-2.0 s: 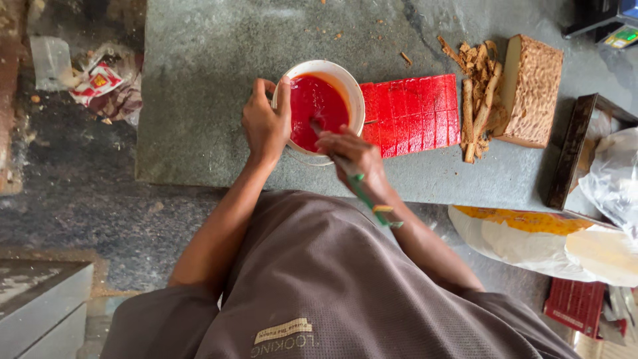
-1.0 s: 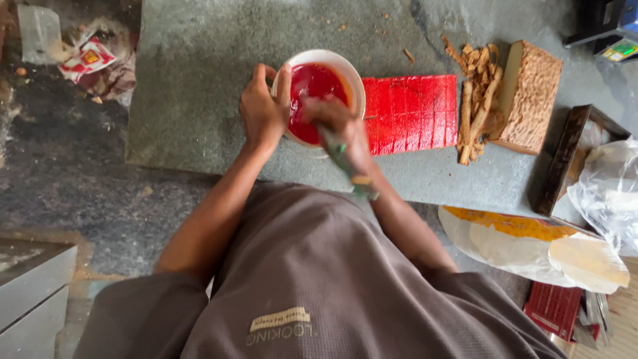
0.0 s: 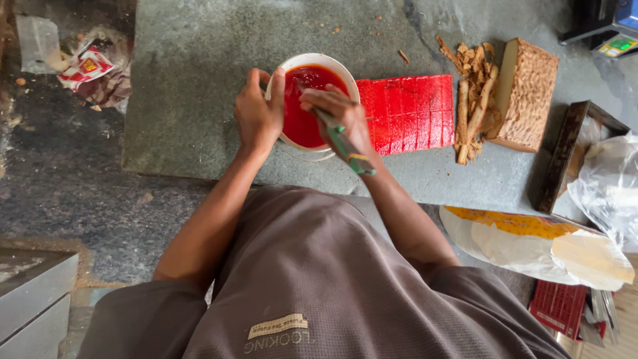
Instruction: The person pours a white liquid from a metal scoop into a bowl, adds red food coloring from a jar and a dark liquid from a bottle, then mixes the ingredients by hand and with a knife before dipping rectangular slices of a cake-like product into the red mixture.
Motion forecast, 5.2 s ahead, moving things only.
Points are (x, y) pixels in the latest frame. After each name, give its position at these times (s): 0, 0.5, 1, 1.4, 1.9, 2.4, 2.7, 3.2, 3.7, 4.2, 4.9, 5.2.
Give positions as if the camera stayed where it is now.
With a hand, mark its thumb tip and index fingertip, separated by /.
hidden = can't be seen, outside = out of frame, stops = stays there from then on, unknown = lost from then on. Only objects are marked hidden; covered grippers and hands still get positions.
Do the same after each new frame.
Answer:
long knife with green handle: (332, 128) (322, 135) (367, 113) (342, 110) (360, 103) (337, 153) (334, 140) (357, 183) (357, 153) (345, 141) (354, 154) (323, 158)
right hand: (312, 112)/(305, 102) (302, 133)/(299, 124) (331, 96)/(330, 88) (311, 122)/(312, 112) (314, 94)/(314, 84) (321, 133)/(317, 130) (297, 137)/(291, 129) (321, 147)/(316, 142) (333, 126)/(324, 116) (322, 121)/(313, 110) (325, 125)/(322, 118) (310, 136)/(303, 125)

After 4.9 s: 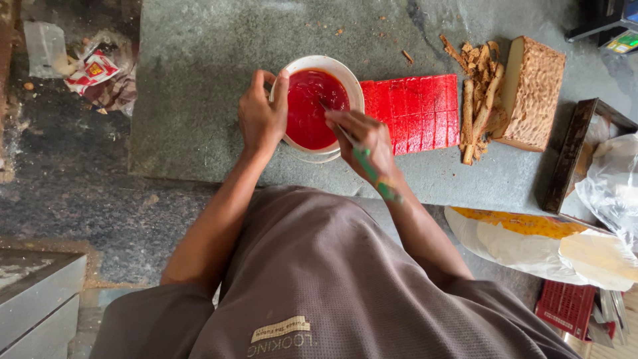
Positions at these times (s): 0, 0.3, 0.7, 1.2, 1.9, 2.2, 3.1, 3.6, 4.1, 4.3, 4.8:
long knife with green handle: (359, 153) (327, 157) (327, 180) (328, 169) (351, 147) (322, 171) (329, 182) (319, 183) (323, 181) (344, 148) (353, 152)
right hand: (329, 124)/(326, 117) (314, 135)/(307, 125) (319, 153)/(308, 138) (320, 142)/(312, 131) (334, 129)/(326, 115) (315, 141)/(308, 127) (318, 154)/(306, 139) (318, 154)/(307, 137) (315, 147)/(305, 133) (330, 130)/(321, 115) (329, 130)/(322, 121)

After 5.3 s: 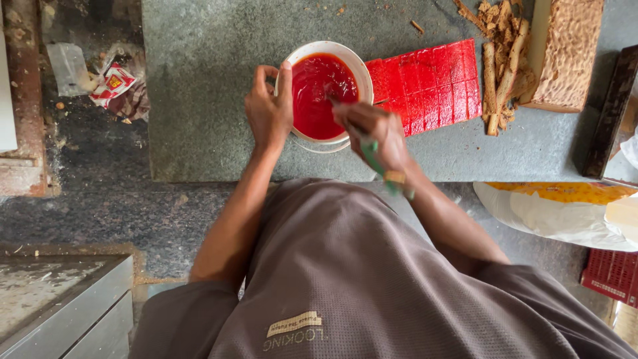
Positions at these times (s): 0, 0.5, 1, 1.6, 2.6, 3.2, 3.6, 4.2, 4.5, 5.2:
long knife with green handle: (367, 148) (359, 162) (344, 177) (334, 162) (347, 137) (356, 156) (350, 140) (361, 147) (340, 152) (362, 172)
right hand: (342, 126)/(332, 113) (336, 136)/(328, 127) (333, 144)/(319, 132) (322, 133)/(312, 119) (327, 121)/(318, 107) (331, 130)/(324, 120) (334, 121)/(325, 107) (342, 126)/(332, 114) (325, 130)/(315, 116) (339, 141)/(331, 130)

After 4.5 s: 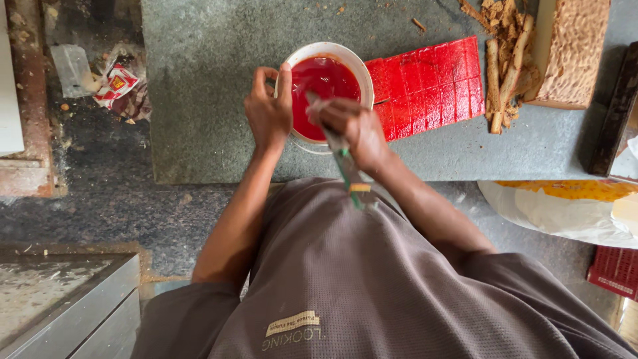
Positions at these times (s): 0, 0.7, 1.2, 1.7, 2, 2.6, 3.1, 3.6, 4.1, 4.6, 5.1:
long knife with green handle: (341, 152) (363, 172) (362, 173) (360, 172) (350, 138) (359, 158) (362, 169) (358, 176) (350, 182) stops
right hand: (325, 130)/(315, 115) (340, 141)/(331, 130) (336, 140)/(329, 130) (340, 143)/(330, 132) (335, 121)/(325, 107) (340, 136)/(329, 120) (343, 142)/(329, 125) (338, 147)/(326, 133) (336, 152)/(323, 139) (333, 148)/(322, 134) (330, 144)/(319, 131)

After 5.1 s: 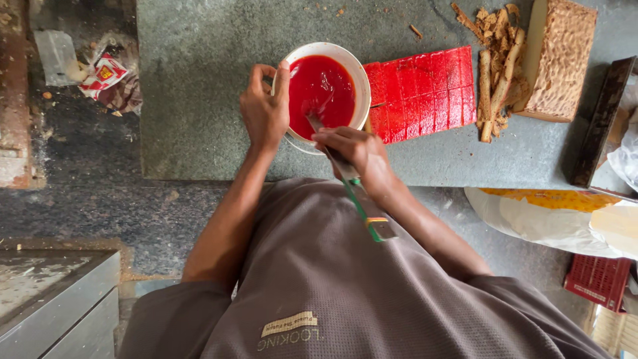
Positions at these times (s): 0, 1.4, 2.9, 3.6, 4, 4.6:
long knife with green handle: (350, 179) (359, 183) (345, 162) (355, 136) (343, 147) (341, 126)
right hand: (330, 145)/(320, 131) (339, 150)/(327, 135) (327, 135)/(315, 124) (337, 116)/(328, 104) (323, 125)/(311, 111) (326, 115)/(317, 103)

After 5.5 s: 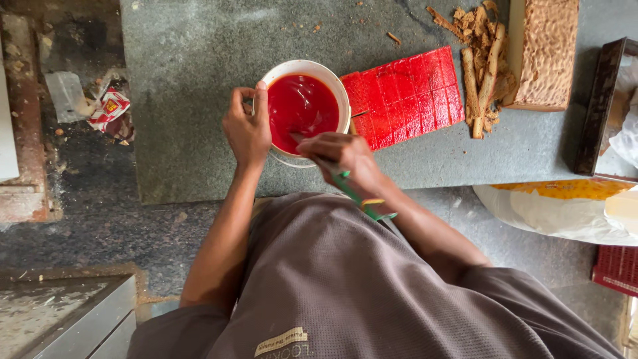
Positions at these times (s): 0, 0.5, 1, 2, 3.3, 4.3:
long knife with green handle: (339, 175) (347, 175) (351, 179) (339, 101) (392, 93) (482, 117)
right hand: (313, 152)/(303, 145) (322, 152)/(308, 142) (324, 155)/(311, 143) (301, 97)/(299, 89) (334, 113)/(331, 106) (472, 125)/(475, 112)

